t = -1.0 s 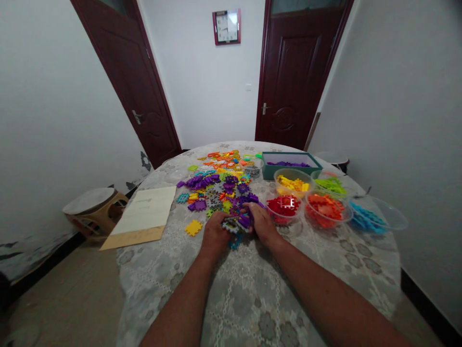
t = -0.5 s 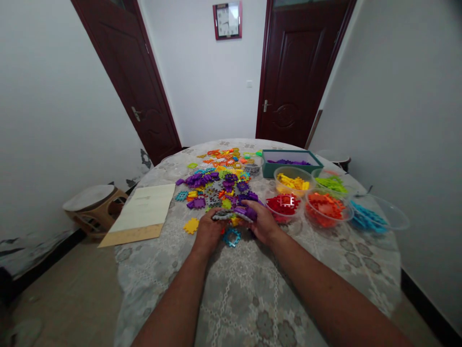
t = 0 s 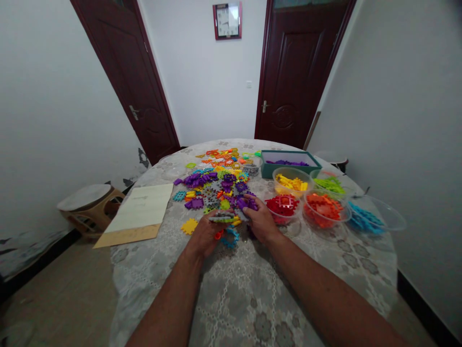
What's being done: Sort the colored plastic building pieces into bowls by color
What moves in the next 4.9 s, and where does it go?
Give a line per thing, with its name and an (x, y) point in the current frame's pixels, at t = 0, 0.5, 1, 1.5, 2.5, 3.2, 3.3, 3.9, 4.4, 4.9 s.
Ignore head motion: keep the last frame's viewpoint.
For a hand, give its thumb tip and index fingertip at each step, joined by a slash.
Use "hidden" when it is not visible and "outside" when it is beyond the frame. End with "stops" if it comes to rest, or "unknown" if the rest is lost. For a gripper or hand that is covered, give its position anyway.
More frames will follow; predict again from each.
bunch of purple pieces: (247, 204) (247, 204) (252, 201) (249, 205) (295, 158) hidden hidden hidden hidden hidden
handful of mixed building pieces: (224, 221) (227, 225) (217, 218) (215, 208) (222, 211) (220, 214) (220, 214) (220, 214) (220, 215) (215, 215)
grey toothed piece: hidden hidden hidden hidden hidden (225, 206) (232, 200) (240, 172) hidden hidden
grey toothed piece: hidden hidden hidden hidden hidden hidden hidden hidden (224, 210) (231, 203)
left hand: (233, 222)/(231, 213) (237, 228)/(235, 220) (227, 218)/(224, 209) (224, 214)/(220, 211) (229, 214)/(227, 209) (231, 215)/(229, 211) (230, 215)/(228, 211) (230, 214)/(229, 211) (231, 215)/(230, 211) (226, 211)/(225, 204)
right hand: (242, 209)/(243, 196) (240, 209)/(239, 196) (243, 203)/(244, 192) (243, 212)/(239, 202) (292, 151)/(294, 145) (234, 205)/(227, 205) (239, 198)/(232, 197) (243, 171)/(241, 170) (230, 206)/(226, 210) (240, 197)/(238, 202)

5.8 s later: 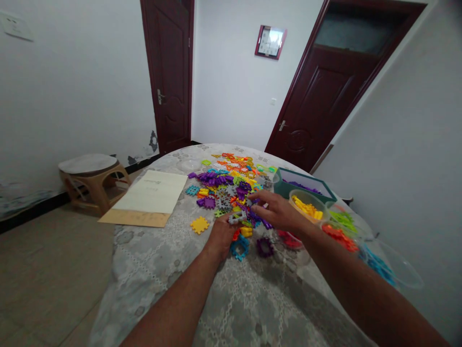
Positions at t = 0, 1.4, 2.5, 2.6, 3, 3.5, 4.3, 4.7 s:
grey frame piece: (236, 218) (272, 170) hidden hidden hidden hidden hidden hidden
green frame piece: hidden (242, 213) (270, 218) (283, 219) (346, 207) hidden hidden hidden
blue building piece: hidden hidden (245, 240) (244, 239) (244, 239) (245, 241) (336, 208) hidden
left hand: (250, 220)/(248, 218) (247, 217)/(245, 226) (244, 212)/(244, 214) (239, 209)/(242, 212) (237, 214)/(242, 214) (238, 216)/(243, 217) (234, 218)/(240, 211) (237, 223)/(245, 211)
right hand: (253, 206)/(247, 200) (271, 171)/(270, 170) (279, 219)/(275, 220) (293, 219)/(289, 220) (357, 208)/(352, 208) (260, 250)/(252, 245) (345, 215)/(340, 203) (369, 225)/(368, 211)

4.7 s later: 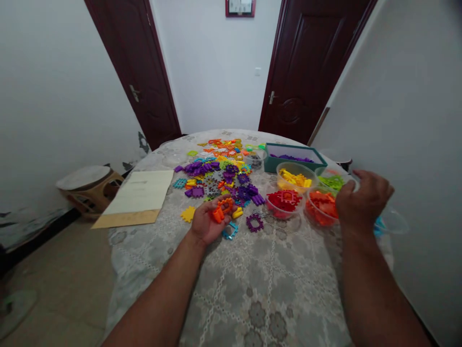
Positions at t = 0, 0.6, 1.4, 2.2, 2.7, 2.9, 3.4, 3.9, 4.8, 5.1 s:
handful of mixed building pieces: (222, 210) (232, 221) hidden hidden hidden hidden hidden hidden hidden hidden
orange frame piece: (226, 205) (236, 217) (309, 177) hidden hidden hidden hidden hidden hidden hidden
orange tube piece: (218, 215) (226, 227) (235, 215) (242, 211) (252, 216) (277, 190) (331, 194) hidden hidden hidden
left hand: (218, 207)/(228, 194) (233, 222)/(245, 205) (234, 214)/(242, 204) (244, 215)/(245, 211) (246, 219)/(243, 223) (240, 210)/(238, 214) (227, 199)/(225, 201) (182, 196)/(177, 190) (233, 223)/(221, 202) (243, 241)/(231, 205)
right hand: (351, 185)/(350, 171) (245, 218)/(239, 215) (318, 178)/(316, 176) (323, 183)/(315, 178) (258, 218)/(251, 210) (281, 194)/(278, 186) (344, 192)/(336, 186) (332, 197)/(328, 199) (265, 213)/(262, 211) (259, 228)/(255, 223)

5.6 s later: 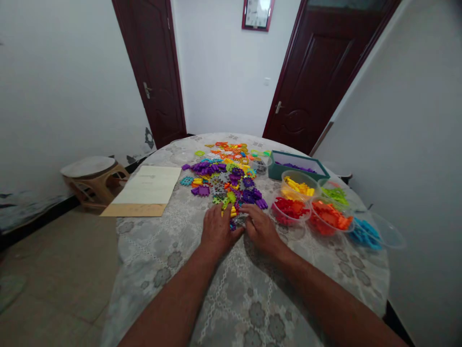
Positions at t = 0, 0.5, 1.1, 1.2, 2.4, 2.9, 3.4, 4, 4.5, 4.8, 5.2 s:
yellow tube piece: (233, 211) (230, 210) (222, 209) (223, 209) (229, 210) (234, 205) (230, 201) (226, 198) (215, 194) (229, 200) (226, 196)
handful of mostly purple pieces: hidden (238, 206) (234, 215) (234, 215) (236, 214) (241, 210) (238, 208) (236, 206) (228, 202) (235, 214) (232, 208)
green toothed piece: hidden hidden hidden hidden hidden hidden hidden hidden hidden (237, 196) (267, 186)
left hand: (239, 227)/(231, 205) (241, 229)/(227, 204) (231, 220)/(231, 207) (231, 219)/(233, 210) (236, 222)/(233, 199) (244, 210)/(239, 195) (242, 197)/(233, 190) (236, 201)/(230, 193) (227, 197)/(223, 186) (236, 208)/(238, 196) (234, 203)/(234, 192)
right hand: (248, 220)/(237, 211) (244, 194)/(250, 189) (233, 215)/(230, 208) (233, 216)/(229, 210) (244, 209)/(236, 204) (251, 202)/(240, 201) (243, 206)/(236, 199) (244, 209)/(241, 193) (247, 202)/(244, 192) (247, 202)/(241, 194) (270, 192)/(270, 175)

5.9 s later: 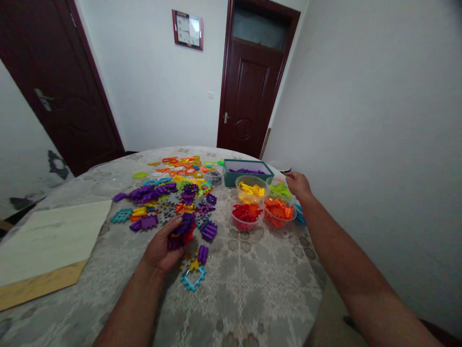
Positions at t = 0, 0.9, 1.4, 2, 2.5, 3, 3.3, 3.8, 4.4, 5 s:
handful of mostly purple pieces: (183, 232) (193, 232) (188, 233) (191, 233) (194, 236) (190, 238) (191, 238) (186, 237) (186, 239) (180, 238)
purple toothed piece: hidden (194, 225) (203, 208) (235, 173) hidden hidden hidden hidden hidden hidden
purple toothed piece: hidden hidden hidden hidden hidden hidden (190, 230) (222, 185) hidden hidden
red toothed piece: (189, 235) (194, 242) (191, 238) (193, 241) (197, 243) (193, 242) (194, 244) (195, 234) (195, 235) (230, 209)
left hand: (183, 222)/(183, 216) (189, 221)/(191, 220) (186, 223)/(184, 223) (190, 222)/(190, 222) (192, 224)/(193, 223) (187, 218)/(191, 223) (188, 218)/(194, 222) (180, 215)/(188, 221) (179, 215)/(189, 220) (180, 223)/(186, 218)
right hand: (286, 177)/(283, 176) (202, 225)/(199, 218) (210, 209)/(211, 205) (237, 176)/(234, 173) (209, 213)/(202, 208) unknown

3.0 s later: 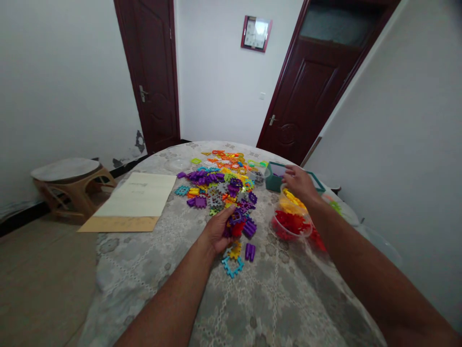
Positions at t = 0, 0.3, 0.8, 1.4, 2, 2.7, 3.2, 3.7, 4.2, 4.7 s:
yellow tube piece: hidden hidden (230, 215) (229, 217) (231, 212) (231, 213) (233, 212) (234, 208) (236, 214) (246, 219)
purple toothed piece: hidden (238, 218) (271, 185) hidden hidden hidden hidden hidden hidden hidden
red toothed piece: (238, 229) (239, 232) (240, 223) (241, 224) (280, 210) hidden hidden hidden hidden hidden
purple square frame piece: hidden hidden (227, 226) (227, 228) (227, 224) (241, 221) (247, 219) (269, 231) (304, 170) hidden
left hand: (235, 206)/(237, 212) (237, 206)/(241, 212) (231, 201)/(236, 209) (231, 201)/(237, 208) (230, 208)/(235, 206) (244, 223)/(240, 208) (240, 222)/(241, 209) (243, 209)/(241, 204) (248, 220)/(242, 201) (257, 233)/(251, 201)

